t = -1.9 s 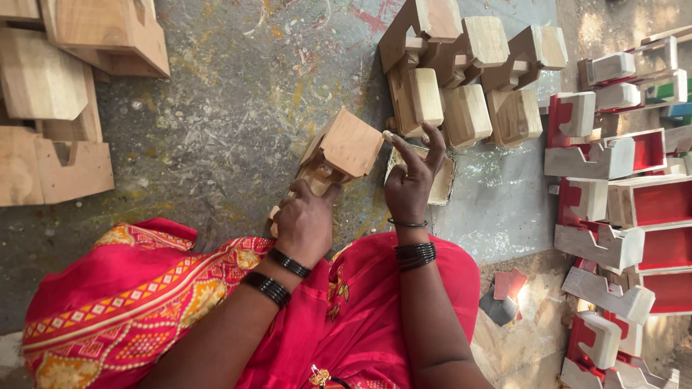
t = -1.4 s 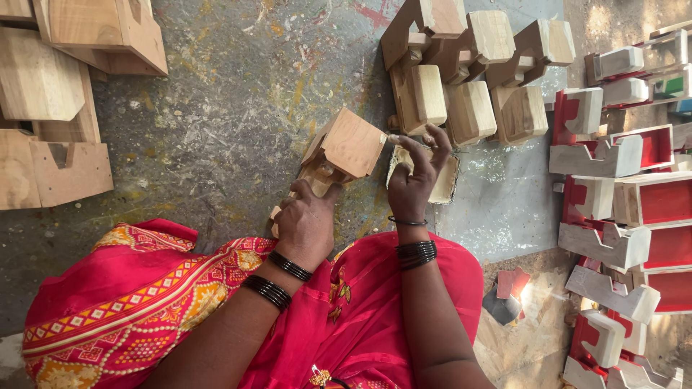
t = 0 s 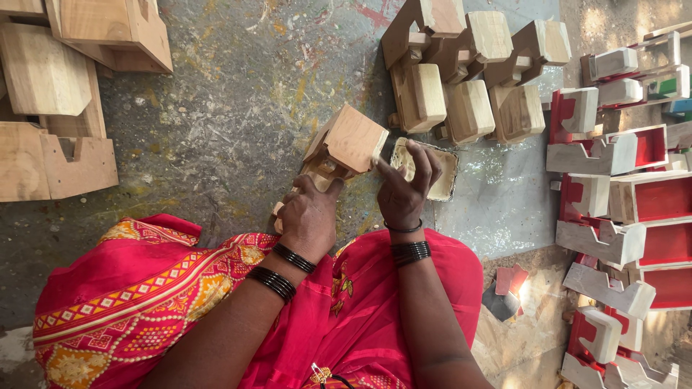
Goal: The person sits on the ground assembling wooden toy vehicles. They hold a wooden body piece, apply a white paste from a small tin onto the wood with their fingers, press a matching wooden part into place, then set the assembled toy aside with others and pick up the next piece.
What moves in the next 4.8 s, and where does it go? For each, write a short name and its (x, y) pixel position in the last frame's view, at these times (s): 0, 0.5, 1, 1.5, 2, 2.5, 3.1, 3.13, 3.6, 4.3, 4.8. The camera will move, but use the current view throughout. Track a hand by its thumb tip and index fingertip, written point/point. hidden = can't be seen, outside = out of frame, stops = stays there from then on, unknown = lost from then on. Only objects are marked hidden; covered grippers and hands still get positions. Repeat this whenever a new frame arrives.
left hand: (320, 215)/(332, 183) (319, 214)/(333, 182) (318, 217)/(333, 184) (320, 215)/(332, 183) (317, 214)/(333, 181) (318, 216)/(331, 181) (317, 215)/(331, 183) (317, 214)/(330, 183) (318, 217)/(329, 185) (338, 191)/(329, 176) (346, 186)/(324, 178)
right hand: (400, 167)/(377, 161) (393, 176)/(375, 169) (404, 164)/(387, 130) (394, 181)/(376, 163) (410, 157)/(391, 122) (406, 167)/(386, 140) (413, 179)/(402, 155) (411, 178)/(401, 156) (413, 180)/(402, 170) (379, 145)/(353, 115) (381, 141)/(358, 114)

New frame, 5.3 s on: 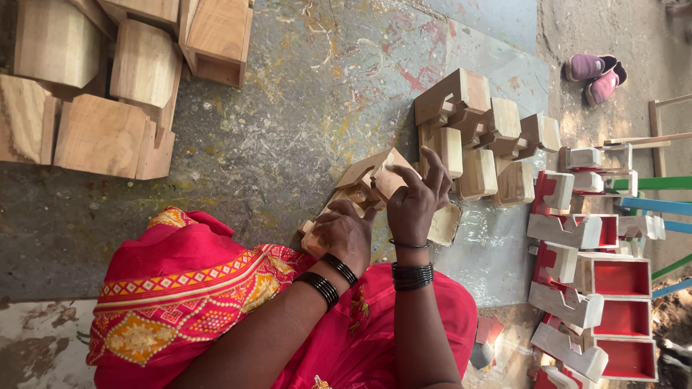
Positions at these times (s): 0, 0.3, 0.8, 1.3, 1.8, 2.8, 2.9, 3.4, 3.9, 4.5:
left hand: (357, 225)/(359, 208) (356, 224)/(362, 207) (356, 223)/(358, 208) (355, 226)/(361, 206) (356, 224)/(358, 208) (357, 222)/(360, 206) (357, 222)/(360, 206) (360, 221)/(364, 203) (363, 220)/(359, 201) (340, 203)/(329, 179)
right hand: (405, 193)/(388, 171) (402, 197)/(385, 177) (409, 170)/(400, 150) (417, 183)/(386, 173) (454, 184)/(439, 148) (423, 160)/(409, 144) (421, 162)/(404, 143) (410, 177)/(410, 151) (391, 201)/(389, 161) (510, 269)/(492, 230)

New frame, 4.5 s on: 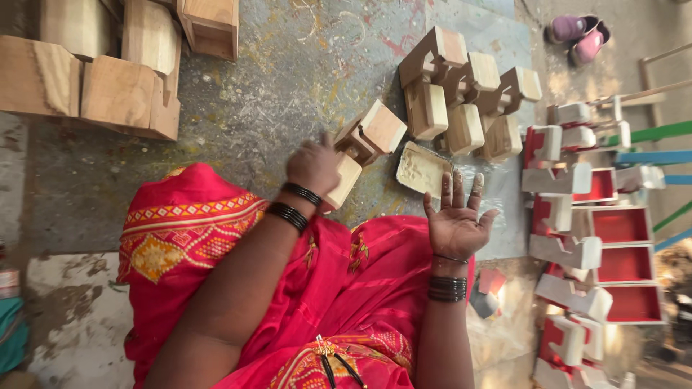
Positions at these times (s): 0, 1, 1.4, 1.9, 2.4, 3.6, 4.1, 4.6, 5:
unpainted wooden toy truck: (357, 152) (341, 148) (338, 139) (344, 140) stops
left hand: (335, 165)/(323, 143) (333, 189)/(312, 149) (336, 168)/(316, 155) (348, 174)/(326, 156) stops
right hand: (498, 207)/(479, 174) (451, 190)/(424, 159) (412, 163)/(412, 121) (349, 151)/(366, 111) (372, 141)/(386, 109) (372, 138)/(378, 117) (368, 140)/(375, 120) (367, 142)/(376, 121) (374, 138)/(387, 113)

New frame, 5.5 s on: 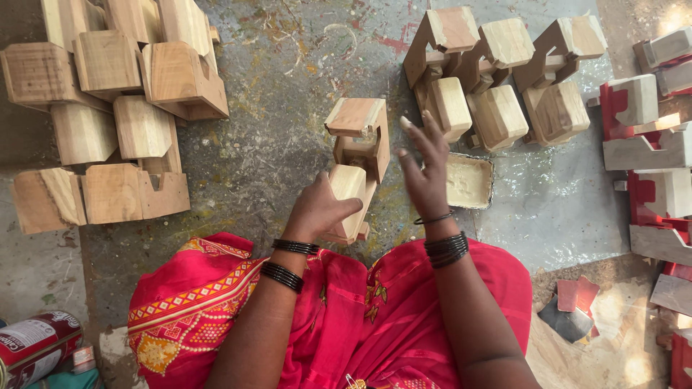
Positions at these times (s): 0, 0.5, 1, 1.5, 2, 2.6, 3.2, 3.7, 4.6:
unpainted wooden toy truck: (355, 166) (354, 166) (356, 167) (355, 165) (354, 166) (355, 167) (359, 169) (364, 170) (317, 148)
left hand: (357, 204)/(331, 184) (357, 205)/(329, 184) (359, 208)/(331, 186) (360, 205)/(331, 184) (359, 207)/(332, 185) (359, 209)/(330, 186) (362, 214)/(333, 186) (362, 217)/(335, 185) (334, 189)/(303, 169)
right hand: (398, 152)/(405, 121) (380, 152)/(383, 131) (387, 160)/(378, 136) (398, 160)/(382, 146) (390, 164)/(374, 142) (396, 167)/(376, 141) (397, 166)/(375, 157) (412, 181)/(402, 147) (432, 179)/(422, 166)

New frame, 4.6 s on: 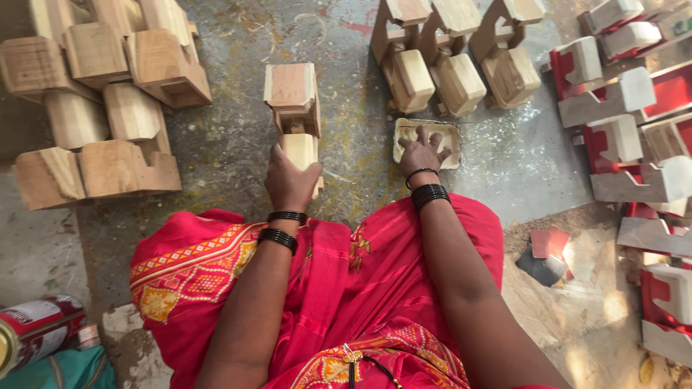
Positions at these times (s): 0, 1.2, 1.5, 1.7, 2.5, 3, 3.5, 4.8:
unpainted wooden toy truck: (296, 126) (338, 135) (338, 142) stops
left hand: (315, 163)/(285, 148) (345, 157)/(310, 133) (327, 145)/(307, 129) (329, 147)/(308, 127) stops
right hand: (408, 154)/(398, 143) (426, 145)/(419, 117) (413, 147)/(392, 123) (412, 142)/(389, 122) (408, 128)/(383, 126) (414, 127)/(385, 121) (410, 124)/(380, 126) (409, 141)/(380, 134)

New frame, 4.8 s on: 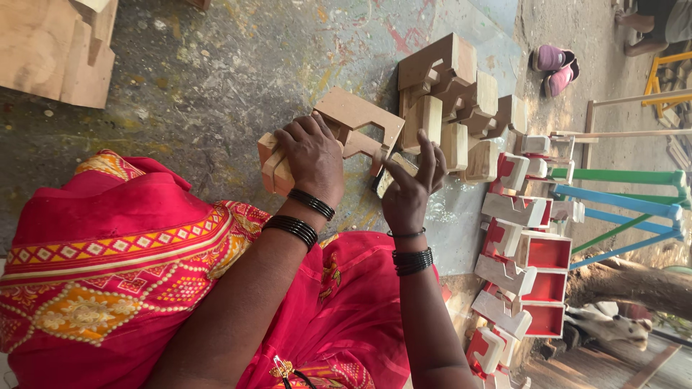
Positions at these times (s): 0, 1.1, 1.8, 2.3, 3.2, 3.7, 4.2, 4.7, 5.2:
unpainted wooden toy truck: (332, 145) (310, 100) (316, 102) (249, 82) (277, 90) (263, 82) (297, 149) (290, 146) (292, 145)
left hand: (321, 146)/(305, 109) (307, 131)/(301, 123) (312, 114)/(312, 111) (291, 110)/(249, 90) (272, 153)/(282, 110) (265, 133)/(298, 110) (310, 173)/(317, 126) (306, 168)/(320, 132) (309, 169)/(322, 131)
right hand: (403, 183)/(383, 163) (393, 198)/(391, 173) (374, 200)/(375, 176) (377, 203)/(379, 174) (382, 186)/(384, 169) (390, 197)/(402, 178) (375, 241)/(377, 183) (323, 227)/(348, 170) (324, 222)/(351, 170)

